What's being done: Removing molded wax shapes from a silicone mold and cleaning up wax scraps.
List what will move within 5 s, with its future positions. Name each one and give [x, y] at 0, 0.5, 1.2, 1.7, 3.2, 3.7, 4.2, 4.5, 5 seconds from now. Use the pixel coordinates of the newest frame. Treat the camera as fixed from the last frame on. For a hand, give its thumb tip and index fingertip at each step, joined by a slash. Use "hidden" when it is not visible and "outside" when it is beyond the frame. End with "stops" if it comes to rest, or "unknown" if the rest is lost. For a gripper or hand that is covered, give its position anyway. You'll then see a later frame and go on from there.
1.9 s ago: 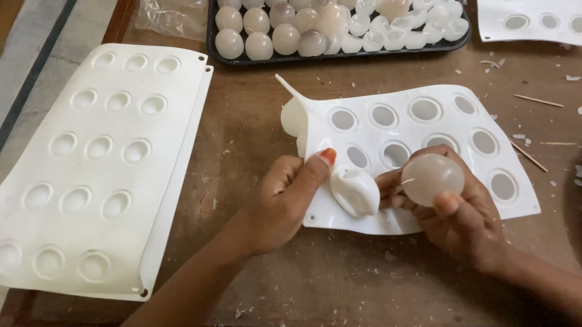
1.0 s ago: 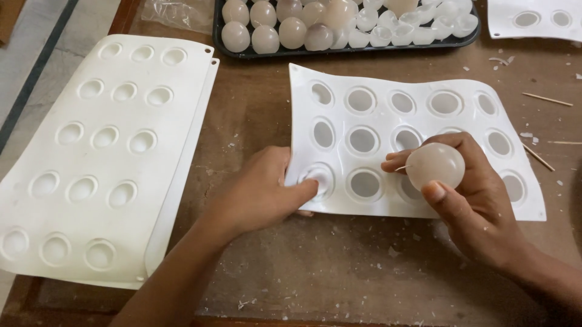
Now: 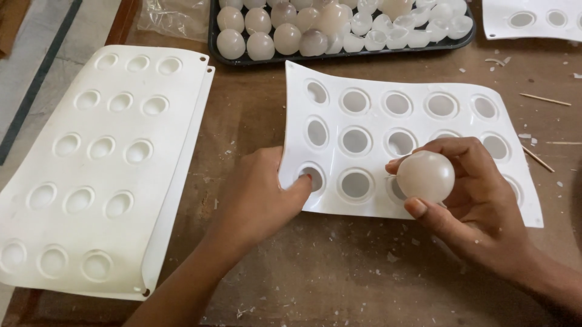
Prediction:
translucent egg-shaped wax candle: [426, 177] [426, 176] [406, 177] [381, 194] [388, 193] [373, 178] stops
left hand: [315, 179]/[304, 178] [292, 179]/[289, 179] [298, 167]/[260, 97] [379, 207]/[377, 174] [384, 228]/[386, 169] [379, 209]/[364, 155] stops
right hand: [410, 203]/[420, 157] [410, 204]/[424, 154] [403, 203]/[411, 147] [394, 219]/[399, 162] [401, 227]/[401, 171] [426, 195]/[438, 217] [409, 188]/[453, 182] [413, 188]/[450, 207] [420, 178]/[457, 206]

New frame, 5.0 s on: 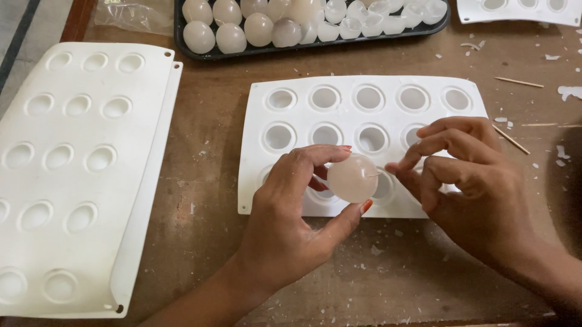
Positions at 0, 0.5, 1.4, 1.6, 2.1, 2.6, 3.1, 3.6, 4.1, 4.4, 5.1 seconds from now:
translucent egg-shaped wax candle: [352, 178] [353, 178] [354, 180] [355, 180] [350, 178] [356, 181] [386, 181] [395, 174] [386, 177] [390, 179] [380, 184]
left hand: [362, 208]/[344, 155] [365, 209]/[345, 157] [364, 210]/[346, 158] [364, 209]/[347, 158] [362, 207]/[342, 156] [361, 207]/[353, 165] [384, 224]/[353, 157] [346, 191]/[347, 165] [348, 195]/[351, 170] [347, 197]/[351, 172] [347, 193]/[348, 171]
right hand: [399, 174]/[435, 200] [397, 175]/[434, 189] [398, 193]/[455, 205] [386, 199]/[422, 160] [407, 161]/[409, 140] [390, 197]/[399, 174] [410, 182]/[418, 167] [414, 175]/[423, 159] [403, 182]/[410, 167] [398, 205]/[385, 156] [390, 216]/[377, 160]

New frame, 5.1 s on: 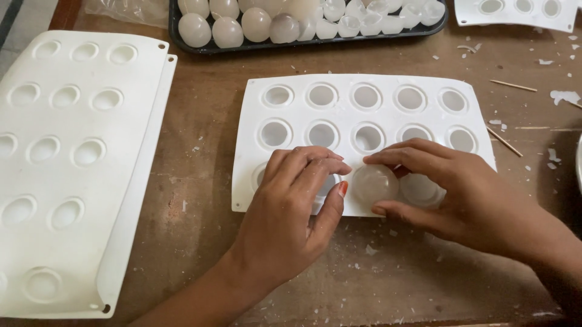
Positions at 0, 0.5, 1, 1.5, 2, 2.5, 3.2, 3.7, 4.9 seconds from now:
translucent egg-shaped wax candle: [374, 184] [380, 186] [375, 190] [384, 194] [383, 193] [376, 196] [379, 199] [384, 193] [376, 199]
left hand: [341, 192]/[343, 170] [347, 201]/[348, 170] [372, 214]/[368, 168] [372, 215]/[374, 175] [368, 212]/[370, 171] [371, 226]/[368, 175] [377, 233]/[373, 177] [371, 218]/[368, 200] [378, 219]/[355, 170]
right hand: [383, 216]/[371, 160] [399, 218]/[381, 161] [383, 217]/[386, 159] [384, 219]/[394, 163] [395, 227]/[390, 161] [389, 228]/[385, 166] [388, 229]/[393, 169] [386, 216]/[399, 165] [398, 228]/[383, 173]

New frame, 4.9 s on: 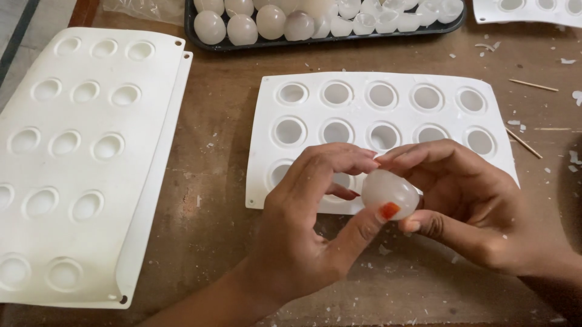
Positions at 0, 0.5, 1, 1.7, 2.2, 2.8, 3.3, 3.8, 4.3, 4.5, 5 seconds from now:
translucent egg-shaped wax candle: [390, 193] [391, 197] [397, 195] [393, 202] [388, 189] [388, 180] [415, 150] [430, 127] [524, 39] [501, 57] [495, 64]
left hand: [393, 212]/[369, 163] [371, 202]/[386, 175] [388, 223]/[392, 169] [373, 218]/[397, 173] [370, 205]/[383, 161] [377, 204]/[376, 161] [338, 164]/[344, 140] [373, 214]/[362, 168] [339, 201]/[358, 181] [337, 203]/[351, 188] [334, 204]/[349, 190]
right hand: [412, 223]/[396, 167] [407, 226]/[404, 161] [409, 229]/[426, 153] [405, 213]/[398, 169] [413, 225]/[394, 155] [392, 231]/[391, 149] [414, 183]/[417, 123] [440, 146]/[424, 110] [516, 52]/[535, 28] [491, 74]/[512, 52] [476, 82]/[509, 55]

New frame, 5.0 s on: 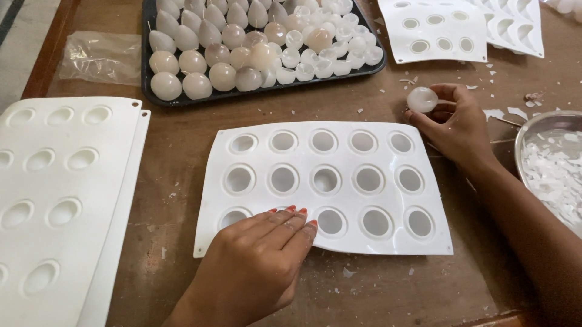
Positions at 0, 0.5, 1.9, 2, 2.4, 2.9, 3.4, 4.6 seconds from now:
translucent egg-shaped wax candle: [422, 100] [421, 96] [429, 85] [421, 68] [366, 13] [301, 24] [288, 40] [292, 43]
left hand: [294, 241]/[307, 225] [294, 242]/[306, 226] [307, 243]/[311, 229] stops
right hand: [410, 115]/[432, 92] [407, 119]/[436, 87] [421, 103]/[430, 74] [419, 80]/[416, 57] [368, 24]/[377, 2] [299, 41]/[296, 7] [293, 56]/[281, 28] outside

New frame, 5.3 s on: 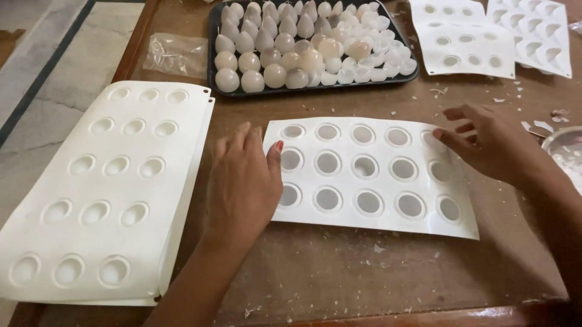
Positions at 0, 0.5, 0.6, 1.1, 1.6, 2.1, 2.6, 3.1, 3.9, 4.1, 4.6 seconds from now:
white silicone mold with fifteen round cavities: [365, 168] [361, 173] [361, 173] [362, 164] [314, 163] [271, 155] [272, 151] [370, 107] [477, 96] [476, 97] [471, 98]
round steel dish with wax scraps: [567, 156] [567, 156] [567, 156] [567, 156] [571, 169] [478, 194] [469, 192] stops
left hand: [279, 148]/[252, 130] [277, 141]/[277, 168] [275, 141]/[279, 163] [271, 134]/[266, 156] [225, 125]/[213, 140] [185, 121]/[173, 126] [181, 127]/[167, 129] [256, 72]/[252, 89] [393, 116]/[390, 103] [386, 119]/[389, 105] [384, 116]/[423, 62]
right hand: [440, 136]/[445, 118] [443, 172]/[438, 160] [439, 166]/[437, 159] [473, 144]/[474, 141] [510, 190]/[512, 177] [372, 191]/[373, 169] [354, 111]/[353, 117] [506, 58]/[489, 54] [535, 135]/[543, 130] [540, 128]/[541, 118] [531, 126]/[557, 104]

